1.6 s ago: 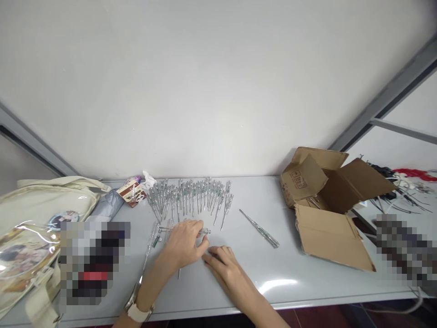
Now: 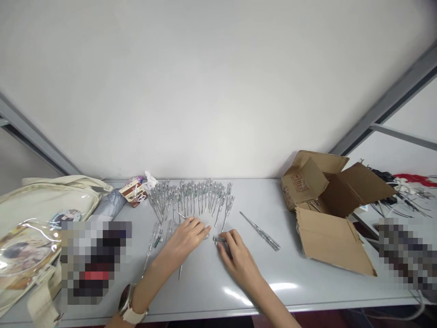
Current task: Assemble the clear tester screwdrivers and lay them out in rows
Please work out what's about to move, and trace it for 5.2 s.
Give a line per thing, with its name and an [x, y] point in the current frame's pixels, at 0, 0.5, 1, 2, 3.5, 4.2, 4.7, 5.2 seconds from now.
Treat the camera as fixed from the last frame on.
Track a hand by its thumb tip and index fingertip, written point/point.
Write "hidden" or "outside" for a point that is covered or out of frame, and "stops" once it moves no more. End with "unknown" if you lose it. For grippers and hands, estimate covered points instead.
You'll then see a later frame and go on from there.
large clear tester screwdriver: [261, 231] [261, 231] [261, 231] [261, 231] [261, 231] [261, 231] [261, 231] [240, 248]
clear tester screwdriver: [195, 226] [189, 227] [185, 226] [185, 218] [188, 240] [187, 238] [187, 235] [193, 239]
left hand: [198, 233]/[212, 228] [193, 233]/[210, 228] [201, 237]/[210, 224] [193, 224]/[201, 217] [201, 244]/[205, 245] [196, 240]/[198, 237] [193, 237]/[196, 235] [200, 240]/[200, 237]
right hand: [222, 244]/[219, 241] [220, 245]/[217, 240] [221, 244]/[217, 240] [222, 244]/[218, 240] [205, 255]/[203, 239] [231, 238]/[225, 242] [246, 237]/[242, 229] [240, 261]/[236, 246]

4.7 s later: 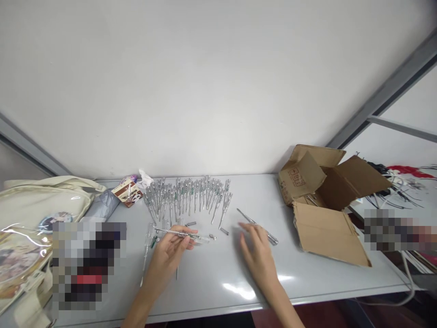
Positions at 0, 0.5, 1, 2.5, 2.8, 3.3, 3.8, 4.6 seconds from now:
large clear tester screwdriver: [258, 227] [237, 246] [209, 254] [258, 234] [256, 233] [256, 233] [253, 233] [252, 233]
clear tester screwdriver: [183, 234] [189, 238] [183, 240] [213, 226] [214, 227] [213, 228] [182, 237] [190, 238]
left hand: [189, 236]/[193, 233] [196, 239]/[197, 235] [191, 241]/[192, 237] [226, 227]/[230, 230] [223, 226]/[227, 230] [211, 221]/[212, 223] [200, 238]/[202, 239] [187, 233]/[185, 228]
right hand: [243, 233]/[239, 226] [238, 258]/[234, 243] [219, 273]/[215, 247] [259, 239]/[256, 229] [258, 238]/[255, 229] [258, 238]/[254, 229] stops

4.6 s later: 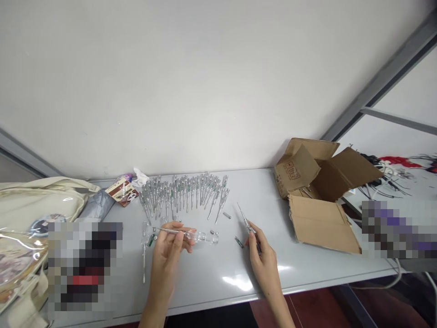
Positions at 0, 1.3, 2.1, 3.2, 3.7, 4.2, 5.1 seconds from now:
large clear tester screwdriver: [248, 227] [262, 222] stops
clear tester screwdriver: [186, 234] [199, 231] [190, 245] [186, 239] [187, 238] [186, 233] [186, 233]
clear tester screwdriver: [223, 203] [223, 203] [223, 203] [223, 203] [223, 203] [221, 203] [215, 235]
small green tester insert: [240, 242] [238, 240] [202, 233] stops
left hand: [182, 230]/[181, 225] [195, 263]/[210, 249] [199, 259]/[205, 250] [199, 258]/[202, 246] [197, 258]/[199, 249] [194, 259]/[204, 256] [212, 237]/[219, 224]
right hand: [251, 233]/[247, 223] [240, 249]/[241, 244] [228, 221]/[227, 219] [215, 237]/[210, 232] [215, 236]/[208, 233] [227, 197]/[227, 197] [232, 234]/[229, 227]

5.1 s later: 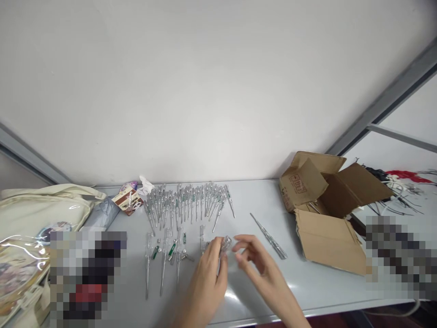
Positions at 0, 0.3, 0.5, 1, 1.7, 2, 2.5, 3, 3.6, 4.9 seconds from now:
large clear tester screwdriver: [269, 237] [268, 236] [272, 237] [239, 257] [239, 254] [238, 253] [237, 255] [240, 253] [239, 248] [236, 246]
clear tester screwdriver: [223, 251] [229, 294] [208, 251] [189, 233] [185, 234] [185, 242] stops
left hand: [219, 254]/[226, 239] [236, 297]/[234, 304] [217, 254]/[216, 258] [199, 230]/[196, 242] [200, 235]/[200, 242] [209, 239]/[201, 246] [204, 241]/[199, 250] [203, 239]/[197, 249] [201, 240]/[191, 250] [201, 238]/[193, 248]
right hand: [240, 252]/[237, 243] [268, 240]/[271, 235] [270, 243]/[272, 243] [246, 263]/[236, 253] [239, 253]/[231, 259] [235, 253]/[228, 263] [237, 258]/[226, 258] [252, 252]/[227, 247] [247, 246]/[225, 240] [243, 249]/[223, 240]

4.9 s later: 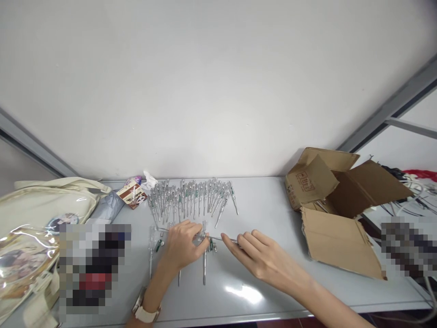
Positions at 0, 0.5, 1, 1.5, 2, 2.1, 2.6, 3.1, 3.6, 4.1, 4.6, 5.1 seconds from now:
large clear tester screwdriver: [239, 242] [241, 242] [243, 245] [267, 218] [273, 223] stops
clear tester screwdriver: [184, 234] [185, 234] [187, 234] [191, 236] [205, 225] [205, 223] [206, 226] [212, 224] [214, 225] [227, 246] [230, 251] [229, 252]
small metal end cap: hidden hidden hidden [213, 244] [227, 235] [227, 232] [231, 233] [245, 233] [242, 235] [241, 238] [238, 244] [234, 251]
left hand: [203, 233]/[195, 243] [202, 236]/[193, 244] [206, 236]/[198, 245] [208, 241]/[203, 245] [222, 233]/[216, 235] [223, 231]/[217, 232] [223, 232]/[221, 230] [225, 232]/[225, 232] [223, 231]/[233, 230] [235, 224]/[234, 215] [230, 230]/[230, 230] [222, 230]/[225, 233]
right hand: [246, 245]/[225, 236] [244, 246]/[226, 240] [253, 247]/[231, 241] [266, 218]/[262, 210] [232, 244]/[228, 237] [229, 238]/[227, 237] [232, 234]/[230, 238] [246, 236]/[248, 241] [243, 237]/[244, 241] [244, 237]/[246, 245] [243, 239]/[242, 248] [241, 236]/[238, 237]

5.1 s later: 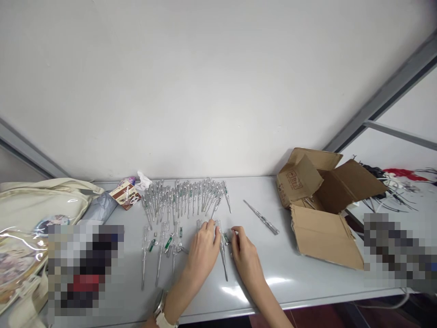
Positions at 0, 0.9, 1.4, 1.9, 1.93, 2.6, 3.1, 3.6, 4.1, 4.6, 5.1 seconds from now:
large clear tester screwdriver: [262, 218] [262, 218] [262, 218] [262, 218] [262, 218] [262, 218] [262, 218] [262, 218] [260, 223] [237, 233] [240, 234]
clear tester screwdriver: [227, 196] [227, 196] [227, 196] [233, 195] [234, 197] [197, 241] [196, 238] [195, 238] [193, 228] [191, 225] [190, 224]
small gray metal sleeve: hidden hidden [229, 237] [229, 237] [229, 237] [233, 236] [227, 233] [232, 228] [233, 233] stops
left hand: [216, 228]/[218, 231] [205, 230]/[208, 238] [203, 215]/[206, 219] [200, 213]/[203, 216] [200, 212]/[203, 213] [201, 208]/[200, 221] [199, 206]/[199, 219] [199, 206]/[199, 219] [202, 223]/[208, 225] [201, 224]/[201, 229] [200, 225]/[201, 228]
right hand: [234, 234]/[231, 234] [233, 247]/[233, 241] [237, 201]/[234, 200] [232, 190]/[235, 194] [231, 192]/[234, 196] [236, 232]/[241, 240] [227, 233]/[230, 239] [235, 224]/[237, 233] [258, 223]/[259, 222] [242, 237]/[236, 233] [243, 239]/[235, 231]

